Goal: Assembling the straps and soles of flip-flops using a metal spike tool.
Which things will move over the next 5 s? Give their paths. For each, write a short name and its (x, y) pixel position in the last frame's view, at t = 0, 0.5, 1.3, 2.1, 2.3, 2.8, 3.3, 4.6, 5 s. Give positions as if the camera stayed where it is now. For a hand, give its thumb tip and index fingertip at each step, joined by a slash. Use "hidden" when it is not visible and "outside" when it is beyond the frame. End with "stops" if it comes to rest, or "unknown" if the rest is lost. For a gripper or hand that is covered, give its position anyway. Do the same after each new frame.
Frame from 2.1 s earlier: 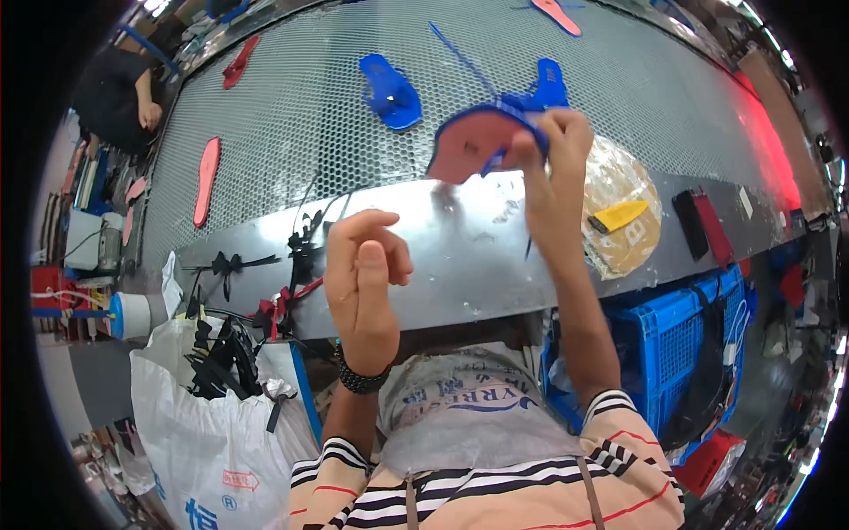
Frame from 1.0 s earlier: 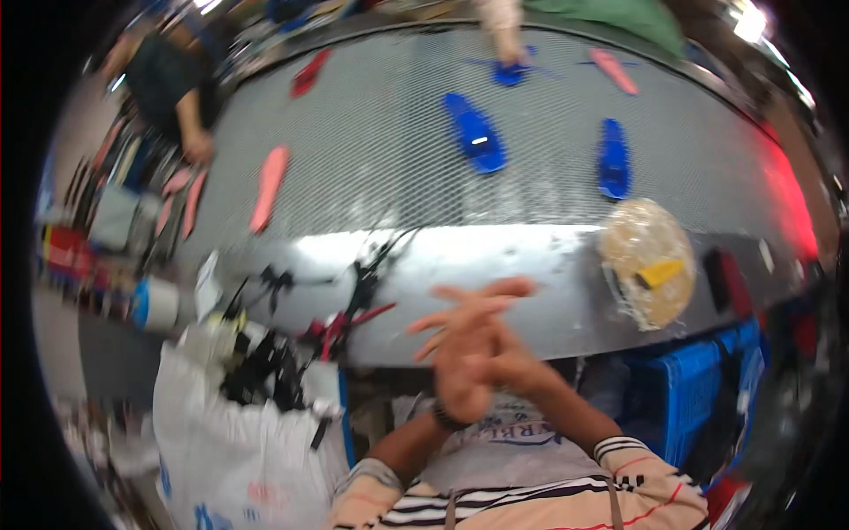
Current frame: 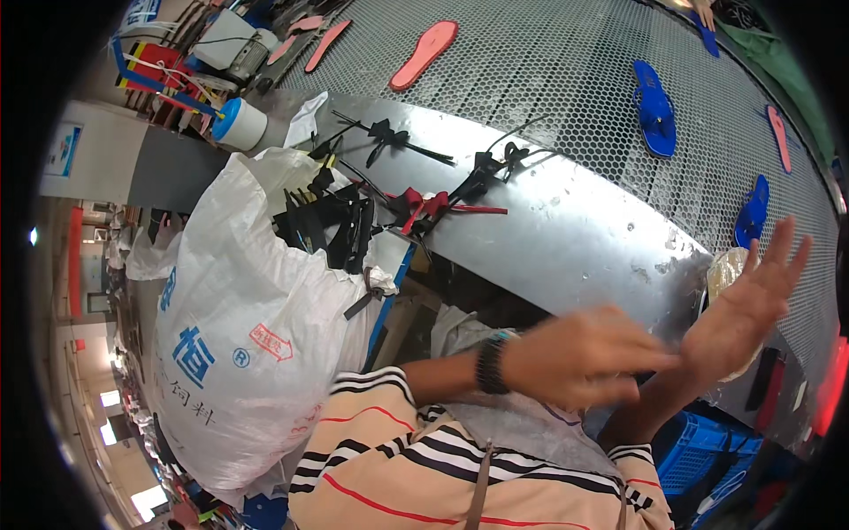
red bow strap: (424, 209) (412, 197) (473, 275) (580, 239) (582, 250) (656, 258) (666, 214) (717, 109) (748, 162)
red sole with pink underside: (423, 54) (423, 54) (423, 54) (423, 54) (423, 54) (423, 54) (423, 54) (633, 54) (643, 132)
left hand: (614, 382)/(650, 346) (473, 208)/(471, 199) (437, 181)/(439, 118) (573, 276)/(588, 261) (583, 211)/(578, 210) (613, 197)/(601, 134) (654, 165)/(639, 157) (618, 77)/(643, 19) (632, 191)/(664, 95)
right hand: (783, 296)/(796, 234) (616, 273)/(603, 255) (490, 301)/(477, 264) (572, 258)/(571, 251) (595, 249)/(597, 213) (618, 221)/(628, 218) (641, 183)/(638, 180) (663, 98)/(668, 88) (684, 155)/(698, 148)

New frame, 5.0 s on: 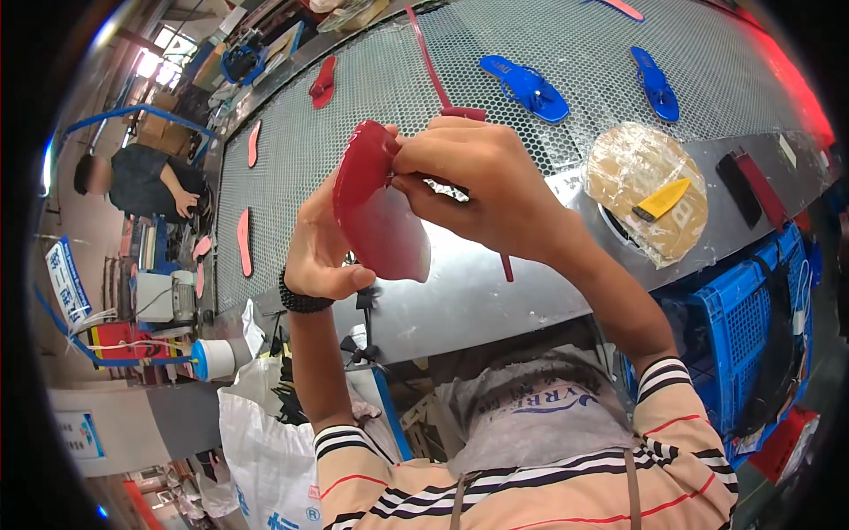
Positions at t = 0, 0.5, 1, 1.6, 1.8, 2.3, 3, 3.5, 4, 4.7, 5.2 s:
red bow strap: (462, 117) (474, 154) (465, 183) (490, 185) (485, 193) (474, 243) (471, 260) (469, 229) (420, 32) (416, 57) (416, 57)
red sole with pink underside: (377, 205) (408, 213) (386, 214) (420, 222) (420, 227) (421, 238) (432, 223) (442, 207) (450, 52) (350, 122) (350, 122)
black bow strap: (350, 271) (350, 271) (350, 271) (350, 271) (350, 271) (350, 271) (350, 271) (350, 271) (350, 271) (255, 296) (404, 320)
left hand: (374, 277)/(378, 149) (424, 298)/(402, 158) (408, 291)/(395, 167) (429, 295)/(399, 171) (440, 294)/(412, 167) (446, 291)/(416, 169) (460, 277)/(424, 167) (461, 261)/(435, 154) (284, 220)/(272, 205) (292, 327)/(288, 315) (296, 308)/(317, 289)
right hand: (403, 193)/(405, 177) (426, 204)/(422, 186) (415, 205)/(418, 194) (436, 218)/(428, 207) (439, 210)/(424, 200) (453, 211)/(443, 200) (464, 211)/(449, 184) (472, 183)/(444, 130) outside (306, 268)/(308, 291) (339, 311)/(327, 301)

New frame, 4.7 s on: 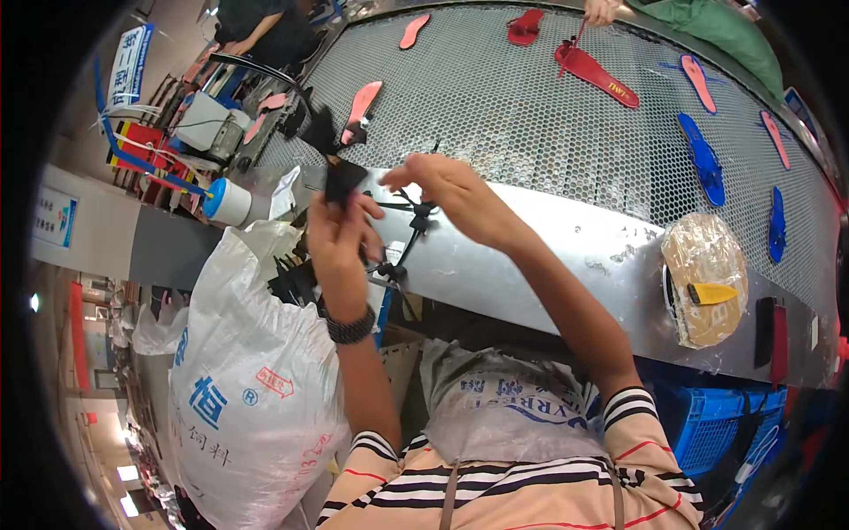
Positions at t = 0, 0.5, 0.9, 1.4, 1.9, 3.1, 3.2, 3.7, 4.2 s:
black bow strap: (332, 156) (461, 257) (493, 236) (509, 221) (505, 203) (526, 124) (524, 123) (528, 126) (542, 139)
black sole with pink underside: (361, 111) (361, 111) (361, 111) (361, 111) (361, 111) (361, 111) (361, 111) (412, 83) (475, 59)
left hand: (357, 201)/(357, 189) (386, 181)/(412, 179) (449, 200)/(446, 208) (453, 184)/(457, 203) (463, 171)/(460, 187) (493, 89)/(489, 105) (492, 87)/(488, 103) (427, 90)/(400, 69) (451, 104)/(492, 62)
right hand: (418, 154)/(393, 178) (434, 204)/(425, 190) (464, 213)/(466, 206) (465, 208)/(475, 207) (468, 190)/(483, 192) (496, 102)/(505, 108) (495, 101)/(503, 107) (503, 109)/(517, 121) (517, 122)/(534, 130)

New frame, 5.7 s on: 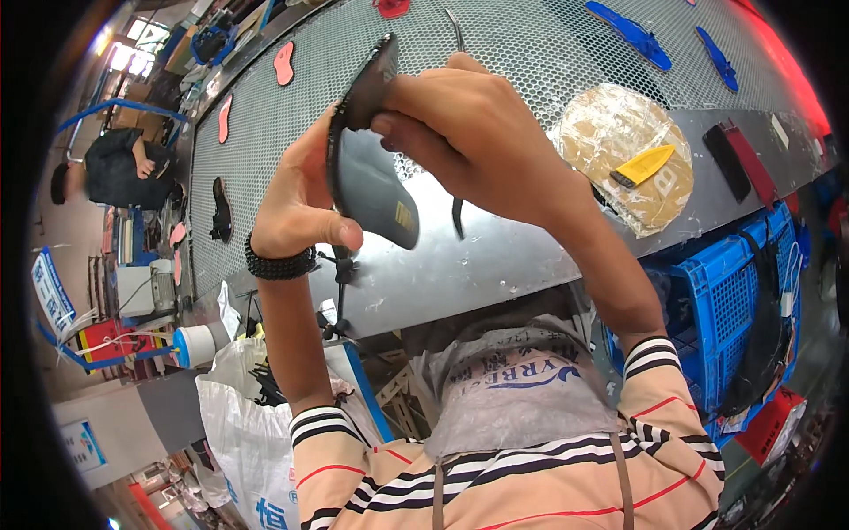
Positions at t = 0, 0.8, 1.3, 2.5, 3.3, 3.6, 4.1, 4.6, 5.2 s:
black bow strap: (454, 139) (478, 172) (473, 171) (373, 47) (319, 48) (319, 48) hidden hidden hidden
black sole with pink underside: (369, 152) (421, 158) (413, 151) (355, 100) (311, 48) (311, 48) (311, 48) hidden hidden
black bow strap: (345, 265) (345, 265) (345, 265) (345, 265) (310, 208) (324, 192) (361, 215) (382, 197) (374, 167)
left hand: (362, 249)/(370, 106) (423, 269)/(395, 93) (435, 256)/(396, 96) (334, 134)/(286, 85) (277, 217)/(278, 212) (286, 212)/(283, 198) (312, 217)/(315, 194) (323, 198)/(335, 217) (328, 158)/(335, 183)
right hand: (388, 135)/(399, 125) (446, 149)/(429, 148) (446, 130)/(441, 123) (337, 37)/(334, 29) (310, 158)/(306, 160) (403, 221)/(371, 197) (339, 242)/(332, 224) (352, 207)/(357, 209) (344, 171)/(356, 170)

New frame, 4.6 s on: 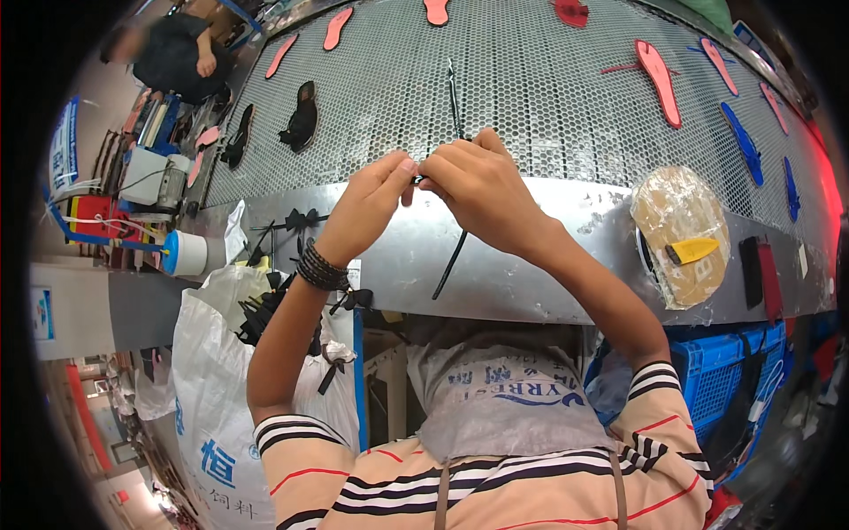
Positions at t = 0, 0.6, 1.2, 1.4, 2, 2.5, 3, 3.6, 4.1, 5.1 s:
black bow strap: (464, 183) (464, 143) (451, 78) (450, 80) (453, 87) (535, 127) (562, 172) (569, 162) (535, 185) (554, 167)
black sole with pink underside: (436, 11) (436, 11) (436, 11) (436, 11) (436, 11) outside (470, 77) (489, 83) (491, 154) (494, 157)
left hand: (408, 159)/(409, 182) (426, 123)/(422, 150) (429, 67)/(429, 83) (423, 71)/(426, 87) (435, 81)/(432, 88) (464, 13)/outside (419, 104)/(436, 61) (487, 102)/(497, 47) (423, 186)/(521, 141) (491, 226)/(506, 101)
right hand: (435, 179)/(439, 183) (436, 142)/(448, 147) (437, 82)/(439, 83) (434, 83)/(433, 81) (437, 93)/(445, 101) (518, 135)/(529, 139) (540, 183)/(554, 186) (533, 169)/(546, 182) (490, 186)/(498, 185) (506, 172)/(502, 157)

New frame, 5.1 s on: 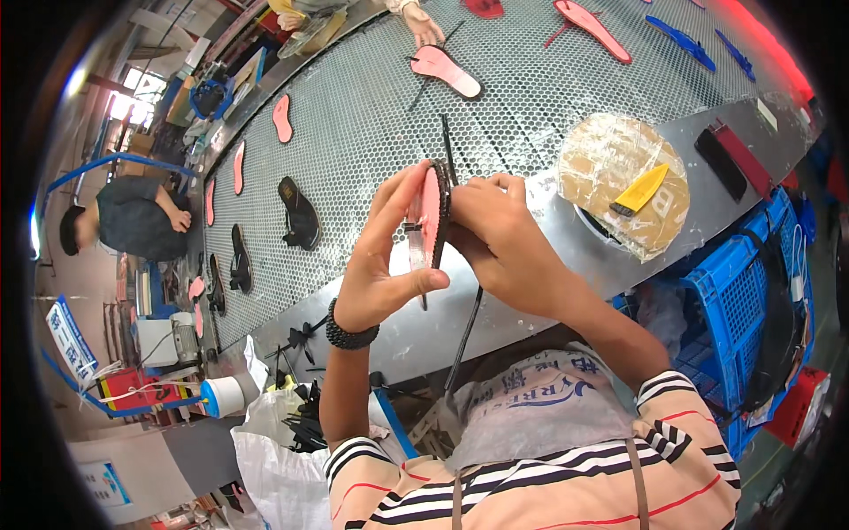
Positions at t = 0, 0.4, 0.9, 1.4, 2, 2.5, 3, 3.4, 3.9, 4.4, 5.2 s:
black bow strap: (467, 238) (421, 204) (346, 156) (365, 103) (399, 29) (399, 29) hidden hidden hidden hidden hidden
black sole with pink underside: (432, 225) (415, 214) hidden hidden (400, 34) (400, 34) (400, 34) hidden hidden hidden hidden
black bow strap: (374, 376) (374, 376) (374, 376) (380, 385) (393, 304) (411, 248) (414, 229) (424, 192) (461, 169) (507, 193) (552, 239)
black sole with pink underside: (283, 118) (283, 118) (283, 118) (283, 118) (283, 118) (283, 118) (283, 118) (283, 118) (314, 89) (409, 140) (404, 168)
left hand: (453, 295)/(417, 168) (428, 263)/(395, 159) (304, 194)/(267, 166) (385, 397)/(372, 377) (384, 324)/(381, 320) (393, 290)/(398, 295) (376, 247)/(378, 268) (396, 189)/(385, 194) (335, 96)/(309, 90) (411, 181)/(415, 126) (464, 126)/(426, 109)
right hand: (447, 237)/(436, 228) (418, 214)/(420, 192) (348, 96)/(346, 90) unknown

